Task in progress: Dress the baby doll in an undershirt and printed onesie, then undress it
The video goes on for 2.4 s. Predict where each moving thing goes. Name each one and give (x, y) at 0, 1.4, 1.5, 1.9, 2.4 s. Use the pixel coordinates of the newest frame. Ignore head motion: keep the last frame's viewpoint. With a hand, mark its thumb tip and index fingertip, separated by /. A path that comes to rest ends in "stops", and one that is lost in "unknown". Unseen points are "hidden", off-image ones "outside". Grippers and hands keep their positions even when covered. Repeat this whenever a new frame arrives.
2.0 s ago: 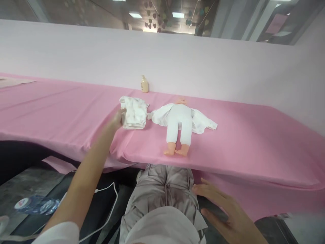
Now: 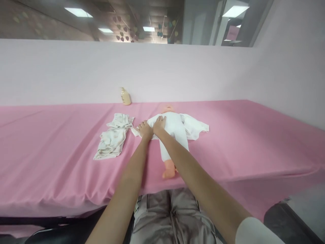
baby doll with white body: (173, 127) (178, 122) (178, 123) (175, 125) (176, 126)
white baby garment with yellow animal print: (187, 126) (194, 128) stops
left hand: (150, 124)/(146, 121) (171, 127)/(169, 124) (174, 128)/(170, 122) (177, 131)/(174, 125) (175, 132)/(172, 129)
right hand: (155, 127)/(156, 120) (171, 114)/(173, 107) (171, 115)/(173, 108) (175, 117)/(177, 113) (189, 120)/(188, 119)

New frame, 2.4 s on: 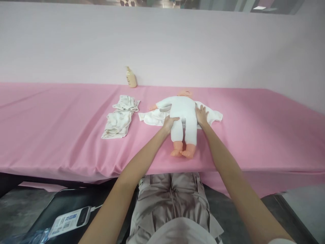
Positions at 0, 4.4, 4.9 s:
baby doll with white body: (183, 113) (152, 98) (152, 98)
white baby garment with yellow animal print: (203, 117) (171, 150) (170, 141)
right hand: (197, 108)/(195, 106) (164, 99)/(170, 103) (171, 101)/(176, 104)

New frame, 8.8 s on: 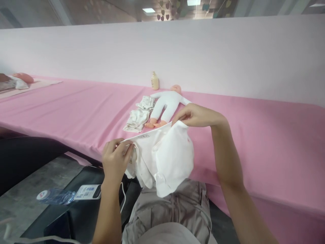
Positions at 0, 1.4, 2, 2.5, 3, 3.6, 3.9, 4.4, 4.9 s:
white baby garment with yellow animal print: (161, 156) (165, 166) (176, 171) (170, 161) (124, 140) (143, 146) (142, 144) (151, 161) hidden
left hand: (132, 146)/(132, 143) (156, 137)/(152, 139) (157, 130)/(158, 115) (156, 131)/(156, 127) (85, 118)/(83, 115) (111, 133)/(108, 125) (113, 131)/(110, 124) (109, 128)/(105, 129) (60, 115)/(76, 120)
right hand: (178, 127)/(173, 130) (174, 130)/(178, 133) (161, 127)/(155, 119) (163, 137)/(154, 108) (162, 137)/(168, 140) (183, 117)/(181, 120) (190, 113)/(183, 116) (178, 153)/(178, 154) (147, 170)/(142, 150)

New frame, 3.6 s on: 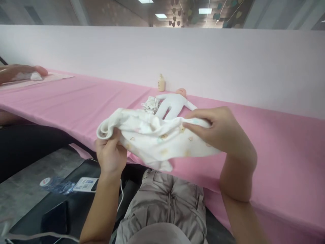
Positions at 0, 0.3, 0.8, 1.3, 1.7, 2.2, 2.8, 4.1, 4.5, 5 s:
white baby garment with yellow animal print: (155, 138) (156, 135) (161, 151) hidden hidden (171, 129) (143, 102) (144, 113) stops
white baby garment with gray print: (151, 104) (151, 104) (151, 104) (151, 104) (151, 104) (151, 104) (151, 104) (153, 104) (157, 100) (190, 92)
left hand: (119, 128)/(118, 120) (121, 126)/(119, 120) (118, 123)/(115, 123) (84, 106)/(97, 111) (100, 114)/(119, 97) (170, 152)/(172, 139) (137, 112)/(140, 103) (161, 111)/(159, 101) (157, 99)/(154, 96) (190, 108)/(199, 98)
right hand: (188, 119)/(186, 121) (195, 115)/(188, 117) (182, 150)/(182, 151) (150, 165)/(147, 146) (153, 137)/(155, 140) unknown

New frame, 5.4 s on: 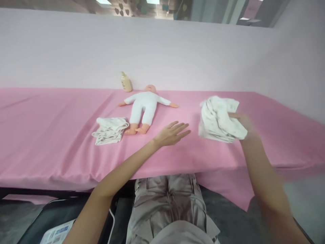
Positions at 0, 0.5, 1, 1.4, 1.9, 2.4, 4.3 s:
white baby garment with gray print: (221, 114) (224, 139) (189, 98) (180, 89) (183, 109) (172, 109) (157, 114)
folded leaf-print cloth: (216, 133) (223, 144) (228, 139) stops
left hand: (180, 135)/(189, 131) (174, 135)/(178, 133) (182, 110)/(178, 95) (186, 86)/(183, 78) (184, 88)/(185, 82) (167, 77)/(168, 84) (139, 86)/(145, 82)
right hand: (221, 116)/(219, 113) (228, 142)/(225, 136) (195, 78)/(193, 75) (185, 81)/(187, 63) (189, 82)/(191, 66) (181, 95)/(180, 86) (164, 116)/(167, 112)

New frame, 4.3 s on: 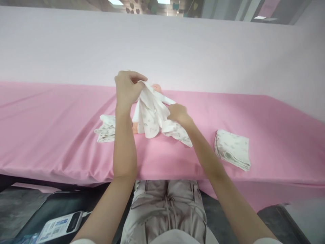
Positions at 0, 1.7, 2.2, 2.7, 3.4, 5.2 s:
baby doll with white body: (151, 100) (151, 100) (151, 100) (151, 100) (151, 100) (142, 101)
white baby garment with gray print: (158, 115) hidden (180, 140) (179, 140) (182, 128) (177, 125)

